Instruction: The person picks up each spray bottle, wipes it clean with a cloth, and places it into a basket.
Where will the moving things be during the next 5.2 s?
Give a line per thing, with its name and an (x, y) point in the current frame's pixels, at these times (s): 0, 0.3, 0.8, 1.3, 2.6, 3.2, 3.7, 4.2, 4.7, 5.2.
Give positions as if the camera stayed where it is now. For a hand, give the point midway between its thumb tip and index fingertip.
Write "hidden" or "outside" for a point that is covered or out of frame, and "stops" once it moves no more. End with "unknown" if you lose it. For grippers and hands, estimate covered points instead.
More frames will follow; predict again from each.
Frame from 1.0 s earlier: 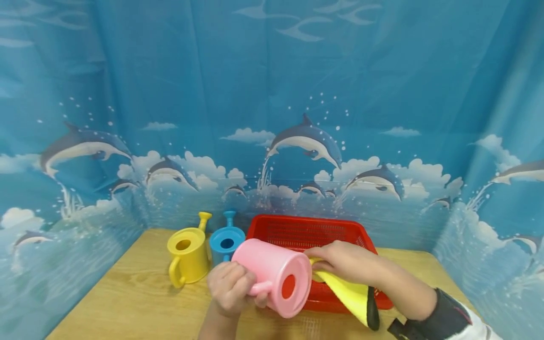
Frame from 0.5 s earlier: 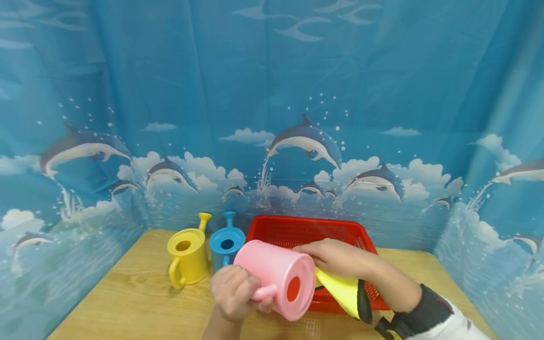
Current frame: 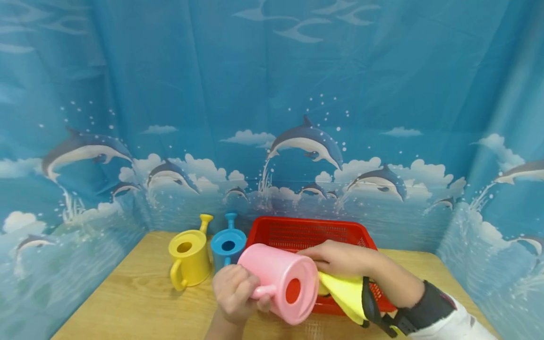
pink watering can: (279, 279) (275, 277) (271, 271) (271, 266) (271, 259) (280, 255) (282, 247) (285, 249) (283, 253) (280, 263)
yellow cloth: (347, 294) (367, 298) (382, 284) (388, 277) (394, 289) (394, 290) (398, 289) stops
left hand: (261, 290) (259, 288) (257, 282) (252, 266) (241, 243) (248, 237) (250, 239) (268, 246) (276, 257) (279, 272)
right hand: (296, 265) (323, 277) (345, 251) (381, 236) (410, 257) (407, 257) (413, 256) stops

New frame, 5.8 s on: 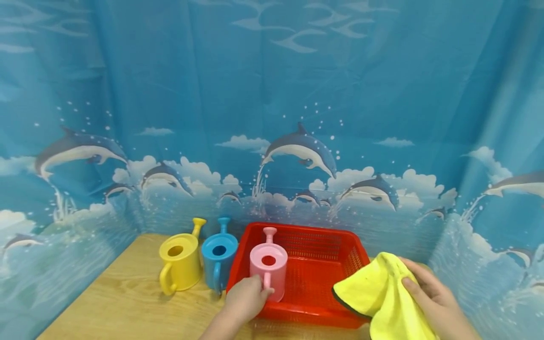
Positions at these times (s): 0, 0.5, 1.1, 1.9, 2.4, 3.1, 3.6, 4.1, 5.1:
left hand: (268, 294) (268, 296) (267, 293) (232, 262) (185, 254) (163, 259) (158, 265) (160, 266) unknown

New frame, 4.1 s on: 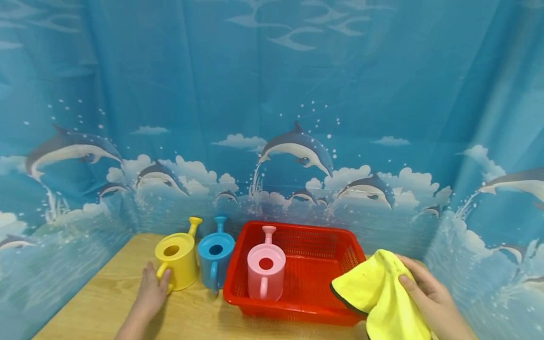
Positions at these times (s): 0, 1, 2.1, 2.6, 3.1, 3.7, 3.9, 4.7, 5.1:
yellow watering can: (177, 262) hidden (161, 273) (153, 274) (143, 269) (177, 264) (192, 262) (259, 269) (280, 274)
yellow cloth: (382, 294) (381, 294) (381, 293) (381, 293) (380, 294) (381, 294) (381, 294) (381, 291) (371, 289)
right hand: (397, 263) (396, 264) (394, 263) (394, 263) (395, 263) (396, 262) (396, 262) (399, 259) (388, 255)

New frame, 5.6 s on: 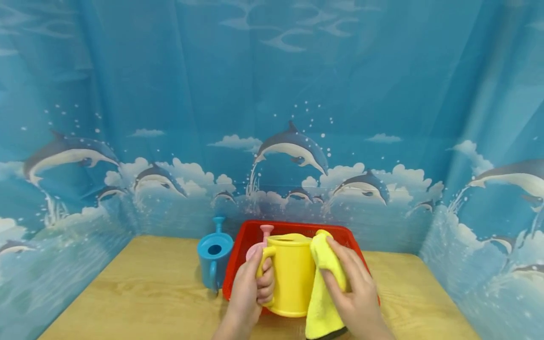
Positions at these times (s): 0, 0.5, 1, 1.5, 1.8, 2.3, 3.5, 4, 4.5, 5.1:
yellow watering can: (290, 275) (281, 271) (286, 258) (279, 257) (279, 259) hidden (279, 268) (276, 258) stops
yellow cloth: (325, 286) (310, 280) (312, 287) (307, 294) (310, 296) (309, 296) (303, 268) (301, 278) (300, 288) (302, 289)
left hand: (264, 256) (270, 263) (266, 261) (253, 260) (250, 260) unknown
right hand: (324, 255) (284, 263) (280, 276) (281, 295) (277, 312) (279, 314) (285, 256) (281, 279) (283, 297) (285, 297)

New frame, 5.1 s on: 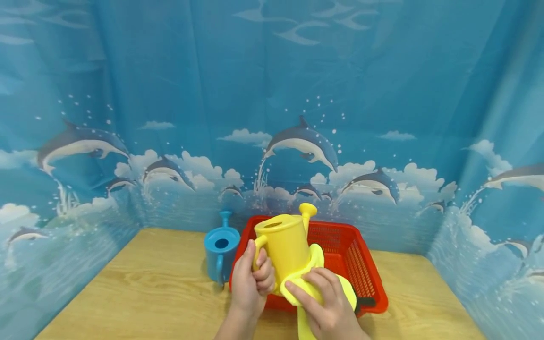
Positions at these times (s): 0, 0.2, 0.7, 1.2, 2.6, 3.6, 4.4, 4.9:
yellow watering can: (284, 250) (284, 250) (290, 263) (292, 263) (301, 266) (290, 257) (286, 253) (298, 263)
yellow cloth: (311, 285) (310, 281) (316, 266) (319, 265) (332, 284) (320, 281) (329, 294) (331, 285)
left hand: (253, 253) (255, 255) (265, 260) (264, 259) (262, 259) (252, 257) (245, 255) (257, 258)
right hand: (294, 293) (293, 286) (305, 254) (308, 249) (322, 276) (313, 241) (319, 271) (328, 250)

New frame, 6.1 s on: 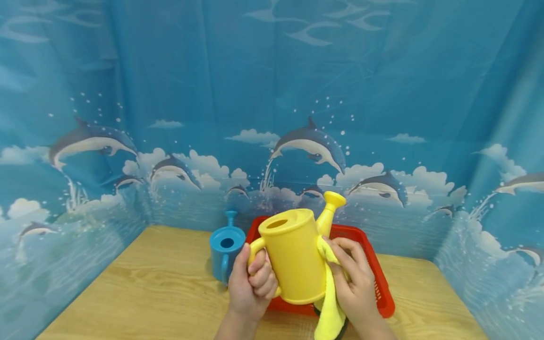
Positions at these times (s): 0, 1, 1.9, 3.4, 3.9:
yellow watering can: (295, 257) (306, 266) (308, 271) (302, 263) (306, 266)
yellow cloth: (329, 292) (342, 295) (343, 280) (338, 290) (345, 261)
left hand: (247, 259) (256, 265) (259, 269) (252, 265) (257, 270)
right hand: (325, 250) (338, 255) (339, 237) (334, 249) (345, 225)

